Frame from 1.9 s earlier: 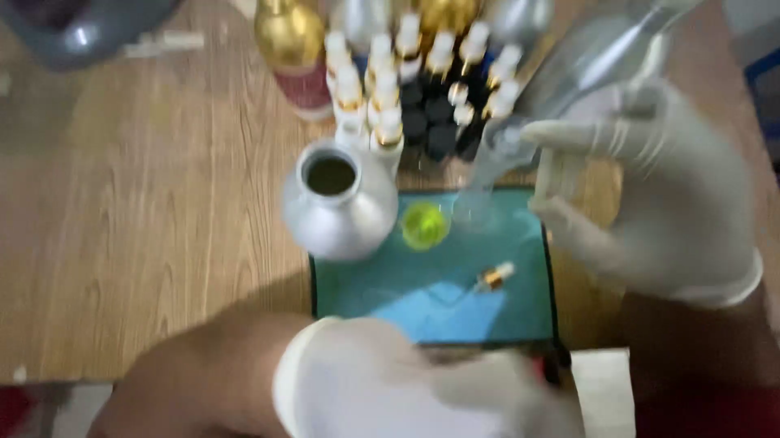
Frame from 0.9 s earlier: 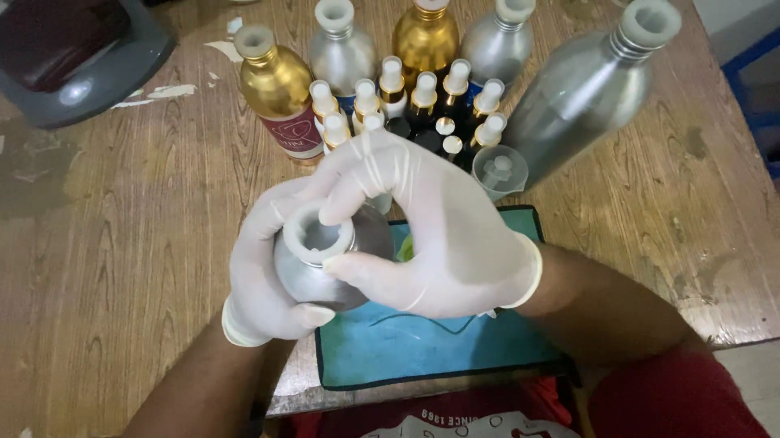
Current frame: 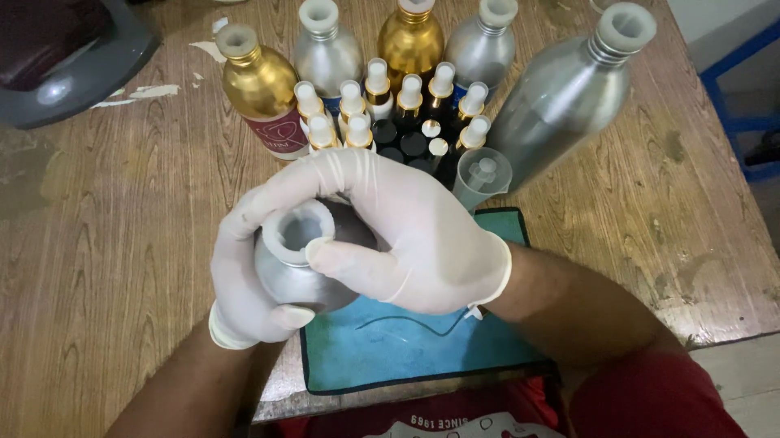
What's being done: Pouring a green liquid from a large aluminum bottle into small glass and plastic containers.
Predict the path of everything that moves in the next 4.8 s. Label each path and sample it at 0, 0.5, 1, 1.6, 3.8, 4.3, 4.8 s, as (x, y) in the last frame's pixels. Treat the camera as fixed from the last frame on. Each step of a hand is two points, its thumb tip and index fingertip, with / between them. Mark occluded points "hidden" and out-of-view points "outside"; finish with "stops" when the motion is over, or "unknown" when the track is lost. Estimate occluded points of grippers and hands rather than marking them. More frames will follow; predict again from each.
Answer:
large aluminum bottle: (312, 260) (316, 255) (314, 252) (313, 257) (202, 168) (225, 156) (237, 156)
white plastic bottle stopper: (299, 231) (300, 234) (298, 233) (296, 232) (83, 101) (129, 84) (153, 75)
left hand: (304, 316)/(300, 197) (320, 305)/(296, 198) (312, 310)/(286, 191) (307, 317)/(302, 193) (151, 100)/(119, 83) (192, 81)/(149, 56) (215, 88)/(171, 54)
right hand: (308, 261)/(270, 222) (293, 291)/(266, 184) (303, 284)/(275, 151) (312, 265)/(293, 168) unknown

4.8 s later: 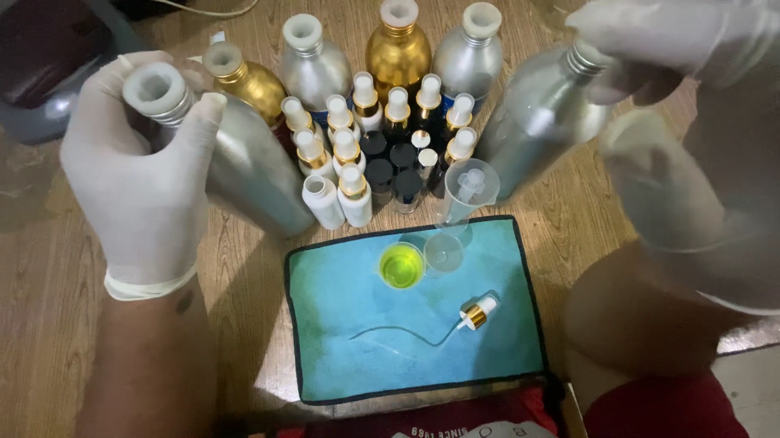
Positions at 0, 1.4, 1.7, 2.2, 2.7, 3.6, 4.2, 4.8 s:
clear plastic syringe: (468, 191) hidden hidden hidden hidden (508, 159) (427, 254) hidden
left hand: (213, 100)/(172, 68) (394, 288)/(414, 267) (395, 289)/(416, 269) (397, 287)/(416, 269) (396, 286)/(414, 268) (400, 279)/(399, 243) (398, 276)/(392, 229) (407, 284)/(399, 237)
right hand: (644, 103)/(635, 51) (473, 208)/(485, 191) (465, 209)/(473, 185) (471, 219)/(490, 200) (468, 213)/(478, 201) (545, 151)/(533, 123) (432, 241)/(422, 215) (402, 277)/(384, 253)

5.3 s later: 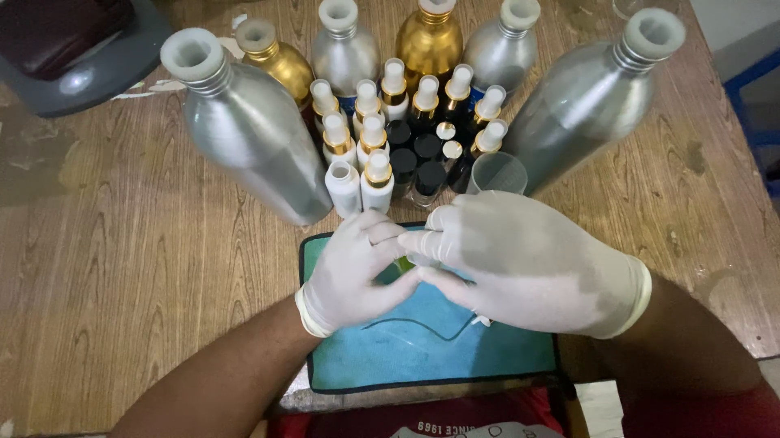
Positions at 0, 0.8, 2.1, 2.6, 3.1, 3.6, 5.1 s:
right hand: (424, 275)/(418, 257) (438, 281)/(436, 265) (437, 284)/(441, 277) (441, 287)/(443, 277) (445, 283)/(442, 276) (440, 282)/(441, 273) (444, 276)/(427, 271)

